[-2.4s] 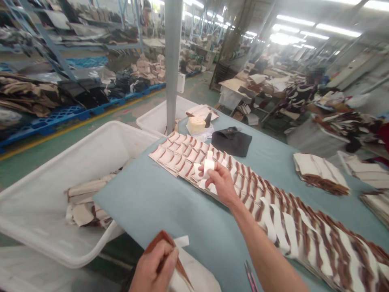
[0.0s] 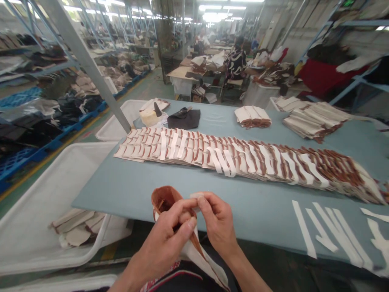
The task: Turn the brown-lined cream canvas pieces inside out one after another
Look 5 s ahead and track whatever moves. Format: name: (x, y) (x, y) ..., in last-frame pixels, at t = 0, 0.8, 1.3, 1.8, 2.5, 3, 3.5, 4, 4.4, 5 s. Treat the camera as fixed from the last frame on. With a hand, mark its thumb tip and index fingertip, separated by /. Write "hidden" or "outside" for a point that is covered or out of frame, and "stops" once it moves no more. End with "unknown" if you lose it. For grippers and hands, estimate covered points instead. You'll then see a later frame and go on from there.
brown-lined cream canvas piece: (187, 237) (168, 240) (174, 219) (167, 215) (168, 214) (165, 207) (163, 206) (169, 224) (168, 232) (168, 239)
white fabric strip: (196, 197) (184, 224) (186, 216) (185, 212) (190, 207) (188, 210) (183, 217) (183, 222) (184, 225) (182, 239)
left hand: (194, 220)/(198, 212) (178, 249)/(164, 268) (175, 201)/(161, 225) (176, 197)/(161, 218) (174, 194)/(161, 215) (173, 209)/(171, 218) (170, 210)/(173, 221) (168, 210)/(170, 220) (170, 213)/(178, 221) (159, 217)/(171, 221)
right hand: (198, 198)/(190, 203) (185, 215)/(185, 229) (187, 207)/(188, 219) (183, 203)/(184, 212) (182, 199)/(183, 205) (181, 202)/(181, 206) (177, 206)/(181, 207) (174, 204)/(175, 209) (191, 193)/(189, 190) (172, 218)/(189, 221)

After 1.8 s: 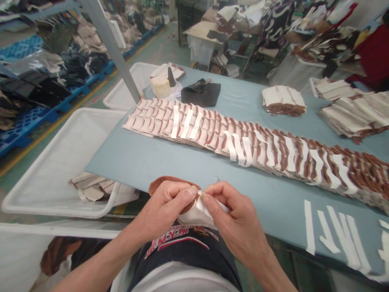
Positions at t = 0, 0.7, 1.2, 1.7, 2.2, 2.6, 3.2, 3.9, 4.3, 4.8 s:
brown-lined cream canvas piece: (185, 207) (185, 205) (181, 195) (178, 193) (185, 214) (185, 224) (189, 240) (196, 248) (195, 250) (202, 254)
white fabric strip: (205, 206) (210, 200) (206, 202) (199, 208) (202, 216) (203, 220) (207, 244) (214, 232) (215, 256) (211, 259)
left hand: (198, 190)/(178, 209) (194, 184)/(177, 205) (191, 199)/(188, 208) (186, 199)/(189, 212) (184, 199)/(186, 210) (187, 204)/(196, 215) (179, 213)/(194, 220) (194, 219)/(214, 206) (193, 212)/(200, 227) (205, 230)/(207, 241)
right hand: (204, 196)/(203, 204) (201, 190)/(201, 195) (199, 192)/(198, 196) (194, 196)/(197, 195) (193, 196)/(191, 198) (214, 186)/(211, 181) (195, 215)/(215, 222) (223, 189)/(211, 210) (217, 235)/(225, 240) (219, 227)/(220, 231)

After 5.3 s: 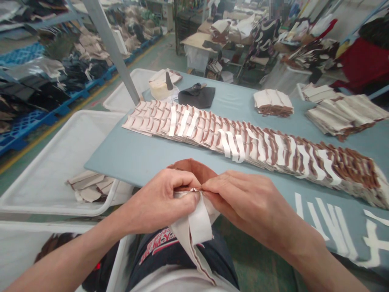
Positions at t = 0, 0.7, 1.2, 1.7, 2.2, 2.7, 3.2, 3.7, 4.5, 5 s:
brown-lined cream canvas piece: (188, 219) (184, 229) (187, 230) (188, 231) (185, 229) (186, 232) (190, 234) (182, 231) (184, 222) (186, 220)
white fabric strip: (200, 221) (199, 225) (203, 226) (205, 230) (204, 230) (202, 236) (202, 238) (196, 236) (203, 220) (207, 222)
left hand: (193, 198)/(193, 208) (190, 203)/(188, 210) (191, 206)/(193, 214) (193, 208)/(191, 215) (201, 200)/(198, 216) (211, 205)/(182, 217) (197, 214)/(190, 231) (194, 208)/(181, 220) (196, 214)/(185, 207) (196, 192)/(177, 209)
right hand: (208, 192)/(208, 201) (209, 192)/(212, 207) (208, 195)/(207, 201) (210, 199)/(212, 212) (211, 206)/(204, 206) (215, 215)/(210, 213) (222, 211)/(211, 212) (201, 207)/(212, 226) (193, 191)/(208, 207) (200, 194)/(206, 209)

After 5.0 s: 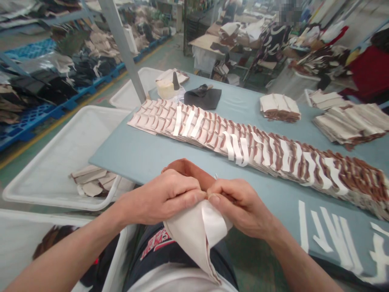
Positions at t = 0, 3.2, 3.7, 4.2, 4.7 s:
brown-lined cream canvas piece: (138, 115) (138, 115) (132, 112) (132, 122) (133, 135)
brown-lined cream canvas piece: hidden (139, 113) (139, 113) (139, 113) (142, 126)
left hand: (203, 193)/(182, 209) (129, 129)/(131, 130) (136, 120)/(138, 122) unknown

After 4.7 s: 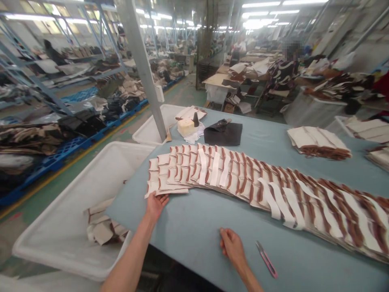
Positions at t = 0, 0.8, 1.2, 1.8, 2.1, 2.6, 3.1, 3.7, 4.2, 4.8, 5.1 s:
brown-lined cream canvas piece: (157, 183) (172, 261) outside outside outside outside outside outside outside outside outside
brown-lined cream canvas piece: (167, 172) (172, 198) stops
left hand: (160, 186)/(162, 186) (168, 277)/(166, 266) outside/(201, 291) outside outside outside outside outside outside outside outside
right hand: (219, 226)/(222, 238) (199, 241)/(202, 238) outside outside outside outside outside outside outside outside outside

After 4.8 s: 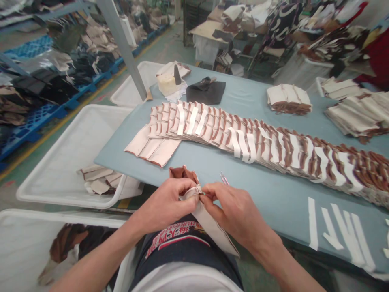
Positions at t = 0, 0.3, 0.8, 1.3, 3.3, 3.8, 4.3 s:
brown-lined cream canvas piece: (202, 209) (199, 208) (197, 209) (195, 201) hidden hidden (144, 175)
white fabric strip: (181, 119) (181, 119) (181, 119) (181, 119) (181, 119) (180, 120) (170, 117)
left hand: (193, 200)/(190, 206) (193, 197)/(190, 202) (192, 195)/(189, 206) (196, 191)/(193, 202) unknown
right hand: (204, 196)/(202, 200) (203, 193)/(202, 199) (198, 194)/(202, 201) (199, 190)/(203, 194) (179, 115)/(183, 114) (176, 115)/(180, 113) (166, 114)/(168, 119)

